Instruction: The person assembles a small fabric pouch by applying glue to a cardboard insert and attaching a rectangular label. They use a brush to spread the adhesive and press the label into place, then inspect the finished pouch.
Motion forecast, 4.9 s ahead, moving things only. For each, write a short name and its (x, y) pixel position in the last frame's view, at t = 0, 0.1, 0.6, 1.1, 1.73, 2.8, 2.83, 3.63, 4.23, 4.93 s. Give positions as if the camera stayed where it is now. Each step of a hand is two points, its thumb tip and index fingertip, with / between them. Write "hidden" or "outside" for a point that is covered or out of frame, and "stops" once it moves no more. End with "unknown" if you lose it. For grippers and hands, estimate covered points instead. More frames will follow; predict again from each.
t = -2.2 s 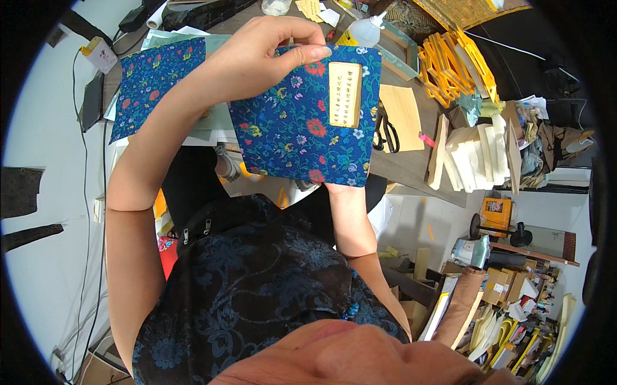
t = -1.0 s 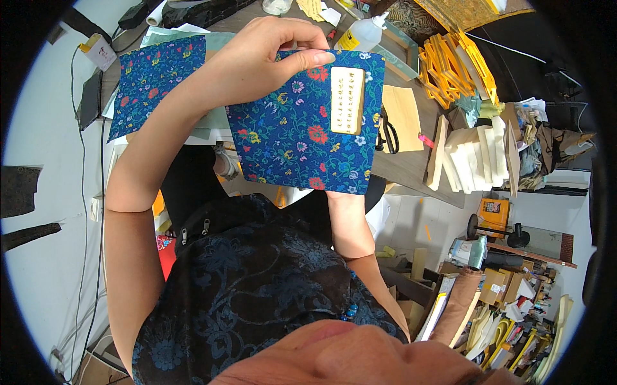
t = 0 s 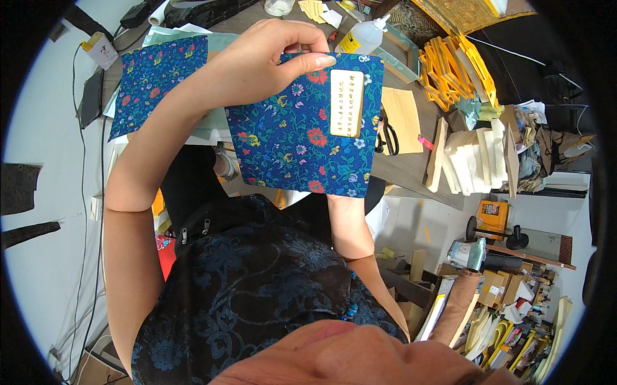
blue floral fabric panel with gold label: (304, 123) (304, 124) (303, 125) (303, 126) (303, 127) (312, 102) (311, 102) (278, 107) (327, 21) (313, 22)
left hand: (327, 66)/(311, 60) (327, 67)/(311, 60) (327, 70)/(315, 67) (328, 70)/(312, 68) (326, 72)/(313, 71) (279, 60)/(281, 70) (278, 62)/(280, 72) (312, 76)/(327, 57) outside (271, 66)/(281, 58)

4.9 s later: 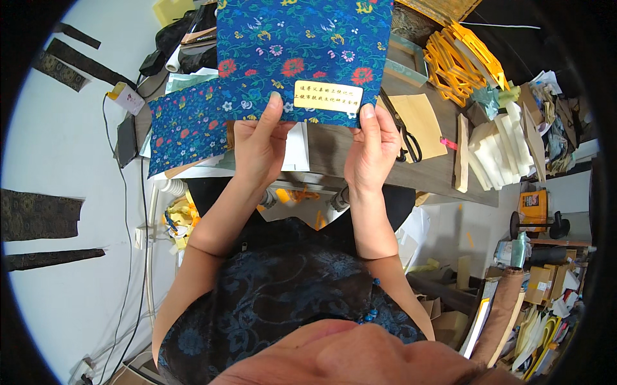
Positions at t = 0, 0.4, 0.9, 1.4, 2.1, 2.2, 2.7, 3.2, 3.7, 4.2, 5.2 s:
blue floral fabric panel with gold label: (301, 53) (297, 56) (294, 58) (294, 58) (294, 58) (294, 57) (290, 58) (290, 59) (282, 58) (284, 59) (291, 61)
left hand: (275, 100)/(283, 91) (273, 103)/(281, 91) (269, 104)/(276, 90) (269, 106)/(271, 91) (268, 107)/(267, 99) (267, 107)/(266, 97) (265, 106)/(268, 98) (260, 107)/(268, 96) (256, 105)/(262, 95) (259, 106)/(263, 96) (264, 111)/(273, 101)
right hand: (367, 109)/(361, 97) (371, 112)/(360, 99) (368, 113)/(359, 102) (361, 114)/(352, 105) (360, 115)/(351, 105) (360, 115)/(351, 105) (364, 115)/(355, 107) (362, 115)/(354, 108) (359, 119)/(361, 95) (349, 121)/(360, 96) (355, 119)/(357, 99)

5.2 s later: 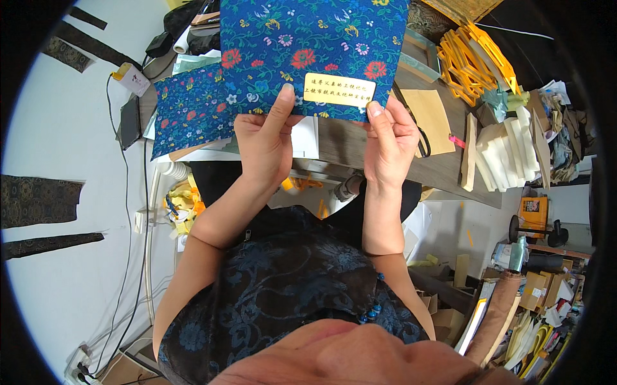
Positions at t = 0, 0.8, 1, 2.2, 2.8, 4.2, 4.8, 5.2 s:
blue floral fabric panel with gold label: (310, 45) (311, 54) (312, 54) (311, 55) (310, 52) (329, 51) (345, 58) (343, 60)
left hand: (279, 94)/(288, 85) (287, 91)/(294, 71) (290, 92)/(295, 71) (292, 95)/(292, 76) (294, 101)/(295, 78) (312, 107)/(309, 91) (306, 110)/(304, 106) (305, 110)/(306, 102)
right hand: (372, 109)/(375, 89) (385, 98)/(378, 81) (384, 98)/(381, 80) (412, 118)/(409, 111) (369, 117)/(368, 100) (367, 115)/(368, 98) (353, 111)/(354, 99) (350, 112)/(349, 101)

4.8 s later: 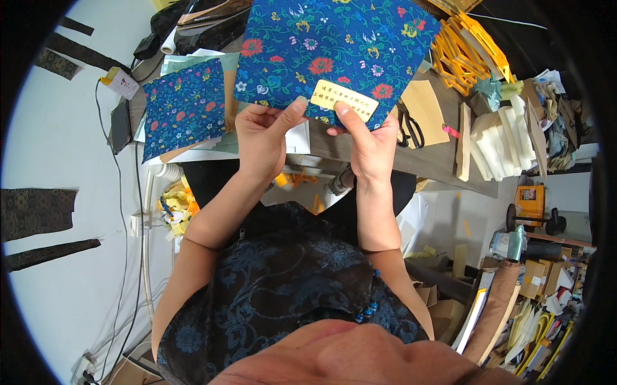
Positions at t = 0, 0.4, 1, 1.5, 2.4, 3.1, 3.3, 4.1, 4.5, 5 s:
blue floral fabric panel with gold label: (333, 51) (330, 53) (330, 51) (319, 55) (320, 53) (326, 56) (326, 56) (325, 57) (298, 47) (295, 46)
left hand: (295, 105)/(292, 101) (293, 105)/(294, 97) (294, 105)/(293, 98) (289, 100)/(289, 86) (292, 99)/(293, 90) (300, 105)/(294, 85) (300, 103)/(294, 83) (297, 103)/(291, 82) (277, 88)/(278, 82) (273, 87)/(275, 81)
right hand: (342, 104)/(343, 92) (339, 105)/(338, 95) (336, 108)/(339, 93) (328, 109)/(336, 90) (317, 107)/(334, 81) (327, 108)/(341, 84) (327, 108)/(342, 83) (326, 109)/(338, 85) (380, 109)/(367, 95) (397, 105)/(381, 83)

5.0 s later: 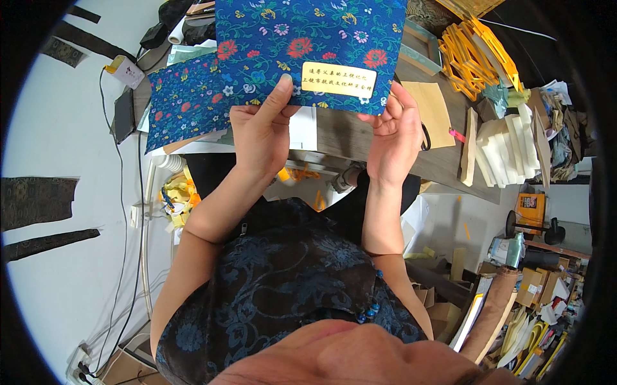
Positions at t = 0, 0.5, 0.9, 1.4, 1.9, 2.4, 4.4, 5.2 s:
blue floral fabric panel with gold label: (308, 40) (314, 38) (321, 41) (326, 44) (329, 48) (332, 48) (311, 41) (316, 40)
left hand: (285, 81)/(286, 75) (285, 87)/(288, 78) (293, 86)/(292, 77) (296, 91)/(296, 81) (302, 93)/(297, 82) (292, 92)/(301, 87) (282, 84)/(296, 74) (286, 79)/(296, 75)
right hand: (409, 107)/(394, 84) (373, 108)/(386, 83) (348, 110)/(356, 86) (329, 101)/(341, 82) (333, 101)/(343, 82) (335, 102)/(343, 80) (373, 91)/(370, 88) (375, 93)/(372, 91)

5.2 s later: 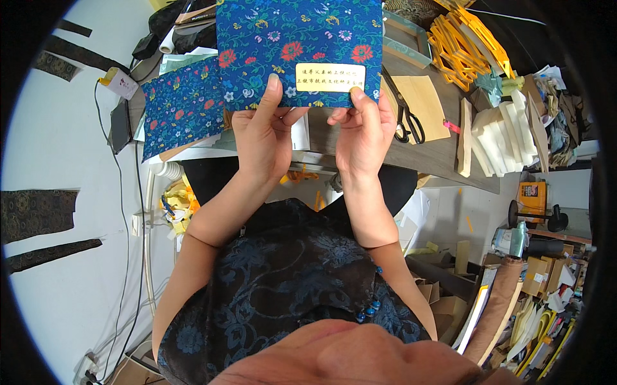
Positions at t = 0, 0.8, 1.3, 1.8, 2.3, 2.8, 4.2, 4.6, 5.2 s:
blue floral fabric panel with gold label: (299, 40) (295, 40) (306, 42) (299, 44) (299, 44) (298, 45) (353, 35) (366, 35) (333, 5)
left hand: (271, 81)/(282, 76) (271, 83)/(276, 75) (282, 84)/(279, 68) (287, 96)/(270, 72) (288, 98)/(270, 74) (287, 99)/(269, 76) (321, 70)/(309, 35) (330, 70)/(318, 31) (309, 32)/(307, 18)
right hand: (360, 88)/(357, 87) (366, 92)/(354, 86) (384, 104)/(378, 93) (353, 112)/(360, 109) (353, 107)/(358, 107) (349, 109)/(354, 108) (418, 116)/(410, 107) (429, 126)/(422, 111) (381, 59)/(373, 53)

